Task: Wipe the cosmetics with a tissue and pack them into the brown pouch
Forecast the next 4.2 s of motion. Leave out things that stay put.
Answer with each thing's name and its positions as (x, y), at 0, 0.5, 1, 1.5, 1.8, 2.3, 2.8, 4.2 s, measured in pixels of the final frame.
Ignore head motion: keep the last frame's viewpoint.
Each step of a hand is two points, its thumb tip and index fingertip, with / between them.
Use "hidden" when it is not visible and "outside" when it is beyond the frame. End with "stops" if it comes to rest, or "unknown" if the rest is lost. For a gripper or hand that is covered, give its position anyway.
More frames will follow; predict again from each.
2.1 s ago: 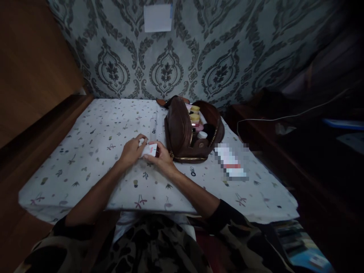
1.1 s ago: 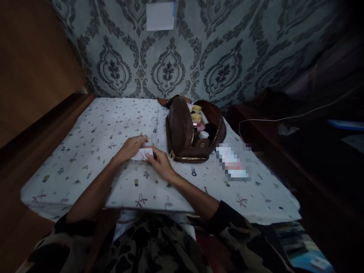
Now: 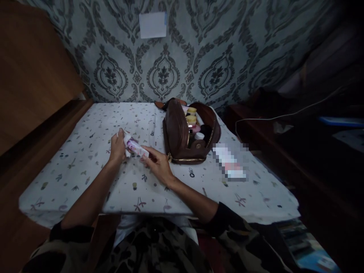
pink and white cosmetic tube: (137, 149) (146, 147) (166, 134) (209, 116) (202, 118) (201, 120) stops
white tissue: (126, 143) (132, 148) (141, 152) (142, 151) (142, 151) (142, 151) (143, 147) (135, 147)
smartphone with lit screen: (229, 162) (229, 162) (229, 162) (229, 162) (229, 162) (229, 162) (229, 162) (228, 154)
left hand: (123, 126)/(130, 135) (139, 135)/(137, 139) (146, 138)/(144, 143) (148, 137)/(145, 143) (148, 138)/(146, 143) (147, 138)/(145, 143) (148, 140)/(147, 142) (140, 143)/(137, 138)
right hand: (142, 156)/(139, 147) (148, 150)/(148, 156) (169, 134)/(169, 138) (209, 109)/(208, 108) (203, 111)/(204, 107) (207, 110)/(202, 110) (229, 115)/(224, 115) (232, 164)/(243, 147)

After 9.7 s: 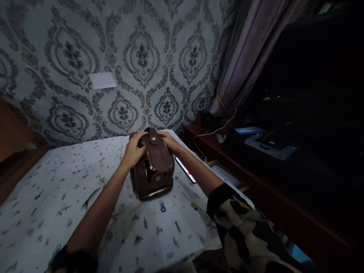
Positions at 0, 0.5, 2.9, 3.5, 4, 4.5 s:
left hand: (147, 144)/(150, 133) (146, 152)/(150, 142) (141, 133)/(138, 133) (139, 133)/(136, 131) (139, 131)/(136, 130) (149, 128)/(147, 128)
right hand: (151, 136)/(148, 136) (154, 148)/(152, 139) (154, 175)/(159, 157) stops

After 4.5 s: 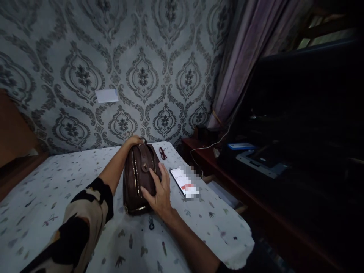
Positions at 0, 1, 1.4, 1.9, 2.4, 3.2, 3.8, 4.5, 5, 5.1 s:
left hand: (146, 139)/(144, 139) (144, 138)/(143, 140) (145, 140)/(142, 142) (136, 143)/(134, 144) unknown

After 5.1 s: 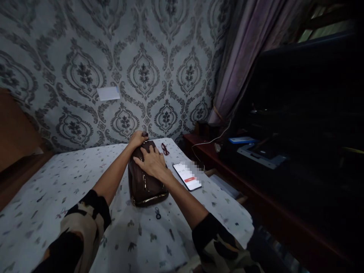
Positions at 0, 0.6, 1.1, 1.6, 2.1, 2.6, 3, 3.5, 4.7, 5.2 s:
left hand: (148, 138)/(145, 139) (148, 137)/(147, 140) (139, 140)/(135, 142) (136, 140)/(134, 142) (136, 140)/(133, 142) (149, 138)/(146, 139) (149, 139)/(146, 139) (150, 140)/(146, 140) (138, 140)/(135, 144) (139, 142)/(135, 145)

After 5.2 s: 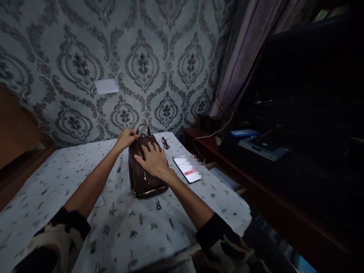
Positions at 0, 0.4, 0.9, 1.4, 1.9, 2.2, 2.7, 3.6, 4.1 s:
left hand: (139, 136)/(135, 139) (151, 133)/(147, 133) (151, 132)/(148, 136) (152, 135)/(149, 138) (138, 136)/(136, 139) (138, 135)/(136, 138) (139, 136)/(136, 140) (138, 134)/(135, 137) (142, 139)/(139, 141)

